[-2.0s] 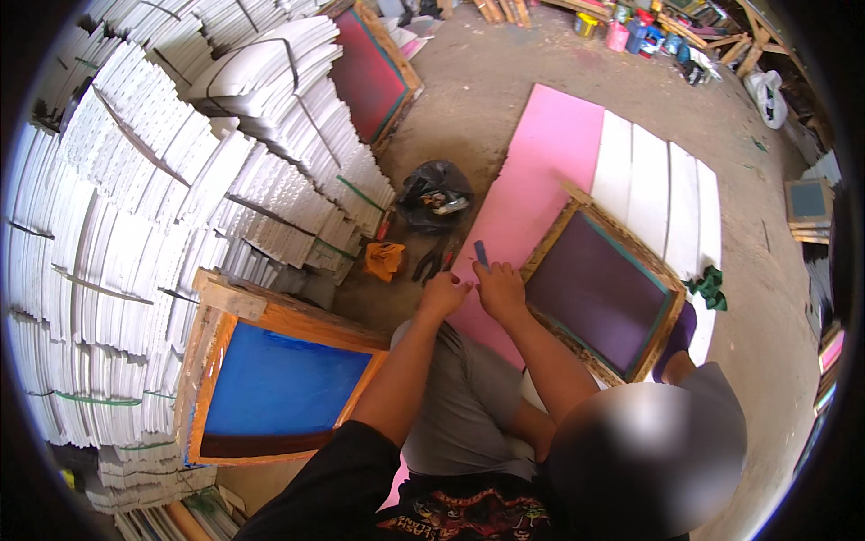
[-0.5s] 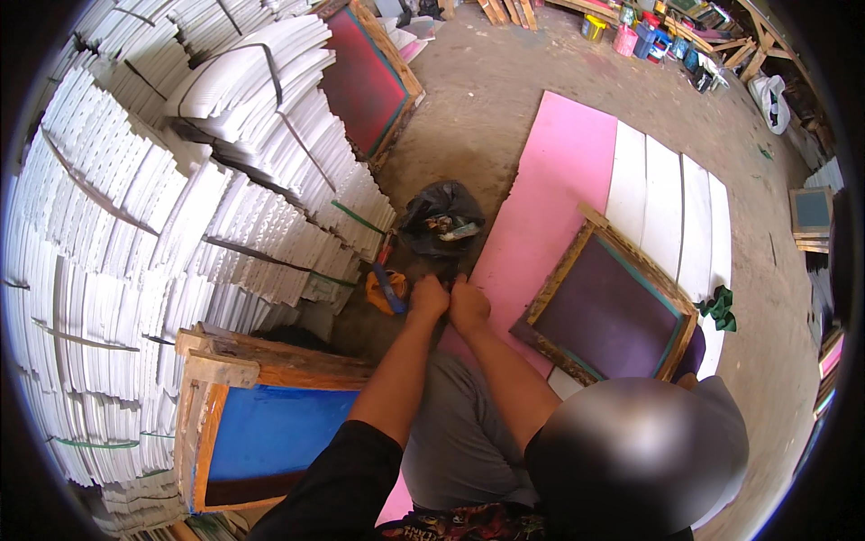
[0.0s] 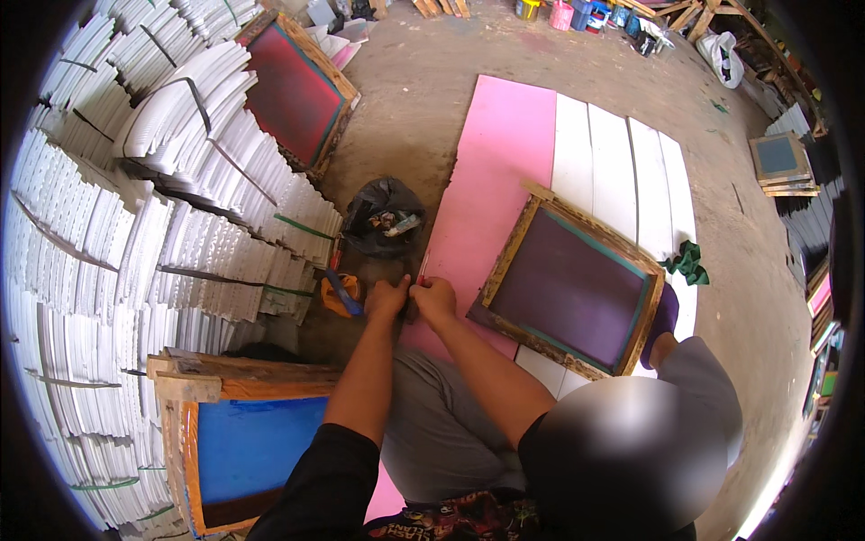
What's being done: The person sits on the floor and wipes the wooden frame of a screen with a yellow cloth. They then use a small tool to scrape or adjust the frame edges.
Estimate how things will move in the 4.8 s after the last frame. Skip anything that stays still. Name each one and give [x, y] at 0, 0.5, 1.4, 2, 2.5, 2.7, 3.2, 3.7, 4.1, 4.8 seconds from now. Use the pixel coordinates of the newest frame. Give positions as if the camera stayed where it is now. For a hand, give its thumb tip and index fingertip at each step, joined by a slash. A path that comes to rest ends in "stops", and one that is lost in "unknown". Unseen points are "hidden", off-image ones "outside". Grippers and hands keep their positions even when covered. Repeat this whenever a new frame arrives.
black pliers: [407, 306] [420, 293] [577, 300] [584, 299] stops
red-handled screwdriver: [423, 280] [471, 299] [592, 303] [599, 294] [525, 338] [522, 344] [518, 346] [513, 342] stops
left hand: [410, 279]/[388, 290] [418, 270]/[409, 280] [487, 314]/[468, 305] [484, 319]/[471, 312] [489, 338]/[476, 333] [489, 339]/[478, 333] [480, 346]/[472, 339] [488, 346]/[473, 343] [492, 336]/[477, 334] [489, 334]/[474, 338]
right hand: [413, 289]/[420, 282] [451, 303]/[461, 306] [579, 309]/[585, 306] [591, 303]/[598, 297] [528, 348]/[532, 337] [525, 353]/[528, 343] [526, 356]/[524, 342] [522, 351]/[518, 338] [522, 342]/[519, 332] [520, 338]/[517, 328]

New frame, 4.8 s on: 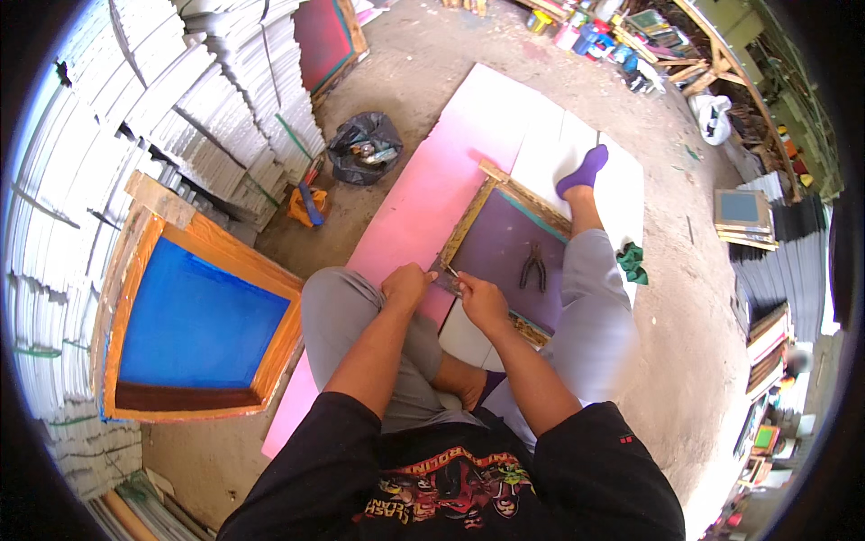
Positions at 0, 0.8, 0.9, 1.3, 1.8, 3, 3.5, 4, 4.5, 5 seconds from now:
right hand: [462, 283]/[461, 275] [458, 289]/[453, 277] [461, 295]/[456, 280] [461, 299]/[455, 285] [460, 300]/[466, 291] [457, 293]/[454, 283] [454, 295]/[449, 282] [455, 297]/[449, 286] [457, 295]/[452, 287] [455, 302]/[453, 295]

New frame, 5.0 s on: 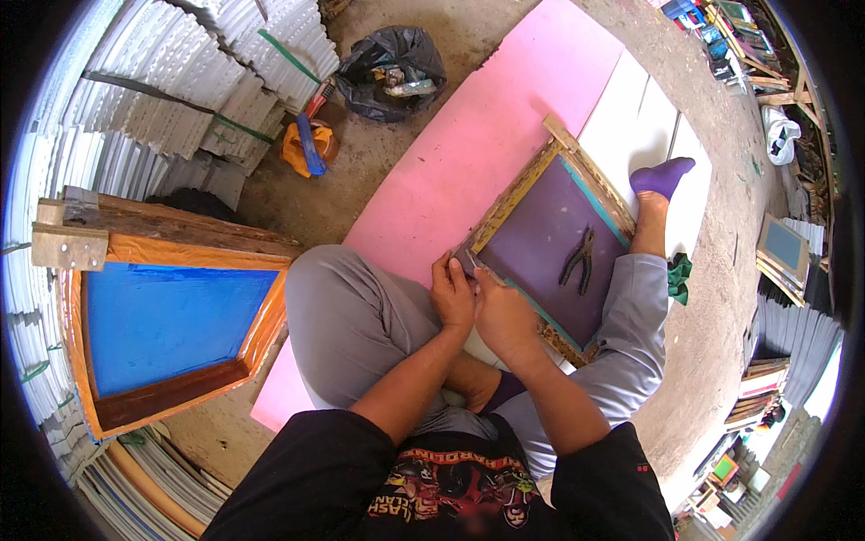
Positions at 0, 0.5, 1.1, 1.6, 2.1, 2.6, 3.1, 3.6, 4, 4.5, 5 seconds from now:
red-handled screwdriver: [478, 269] [477, 267] [484, 273] [484, 258] [488, 266] [502, 261] [484, 259] [488, 256] [482, 256] [478, 259] [485, 258]
left hand: [454, 259]/[449, 250] [454, 255]/[450, 246] [451, 251]/[445, 244] [451, 252]/[448, 244] [451, 252]/[448, 246] [467, 241]/[462, 234] [450, 218]/[442, 217] [400, 142]/[402, 153] [384, 79]/[383, 87] [454, 264]/[439, 239] [461, 269]/[445, 258]
right hand: [483, 295]/[482, 281] [477, 284]/[475, 268] [490, 270]/[478, 258] [487, 276]/[487, 258] [492, 262]/[482, 249] [507, 267]/[499, 252] [487, 270]/[483, 251] [488, 266]/[486, 247] [482, 273]/[485, 250] [487, 282]/[485, 259] [492, 277]/[488, 258]

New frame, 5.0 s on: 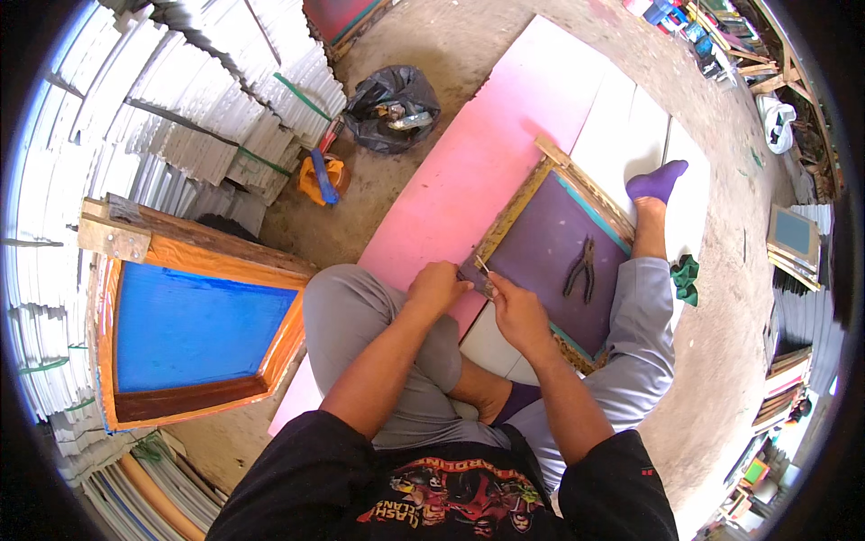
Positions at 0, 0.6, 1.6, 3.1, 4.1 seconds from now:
right hand: [496, 291]/[492, 274] [496, 291]/[494, 279] [493, 291]/[489, 280] [499, 284]/[497, 267] [501, 272]/[497, 255]

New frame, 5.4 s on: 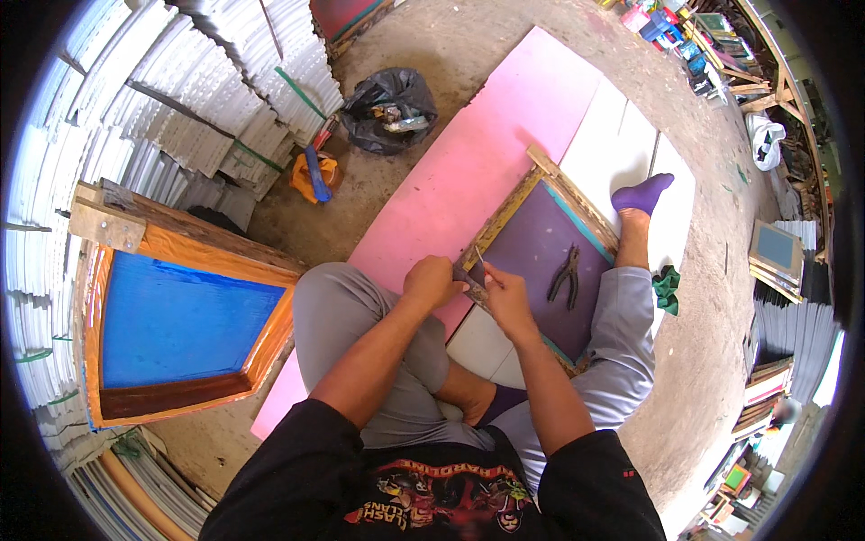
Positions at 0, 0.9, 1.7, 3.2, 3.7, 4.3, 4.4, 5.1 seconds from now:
red-handled screwdriver: [485, 268] [496, 275] [492, 268] [494, 257] [494, 256] [493, 251] [494, 252] [501, 250]
left hand: [463, 289]/[446, 279] [463, 289]/[465, 241] [460, 288]/[466, 239] stops
right hand: [487, 278]/[485, 264] [498, 276]/[492, 267] [498, 273]/[496, 262] [493, 280]/[495, 251] [498, 272]/[496, 254] [503, 274]/[497, 253] [504, 271]/[497, 252] [509, 267]/[504, 246]

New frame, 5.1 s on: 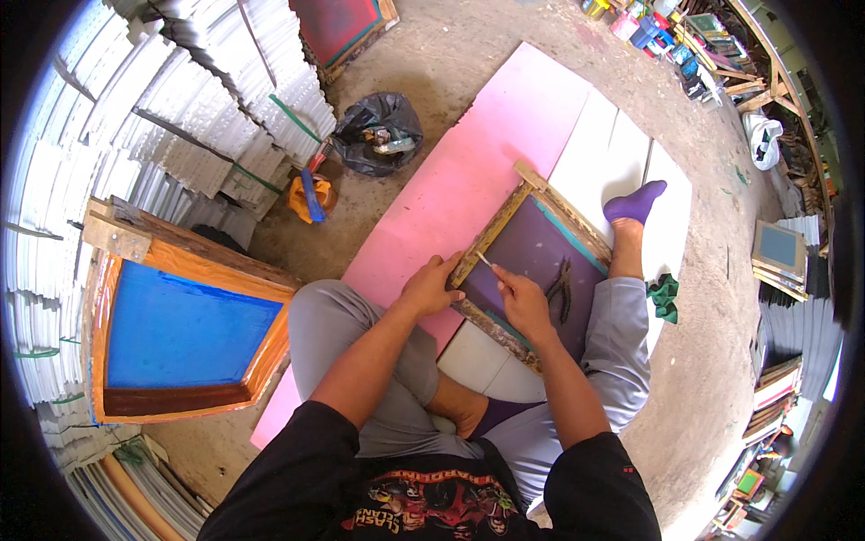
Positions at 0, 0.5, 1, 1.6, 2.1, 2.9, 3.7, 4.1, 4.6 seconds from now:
left hand: [459, 299]/[458, 251] [460, 300]/[462, 251] [458, 299]/[460, 250] [457, 298]/[461, 250] [458, 297]/[462, 250] [457, 298]/[461, 250] [471, 279]/[462, 251] stops

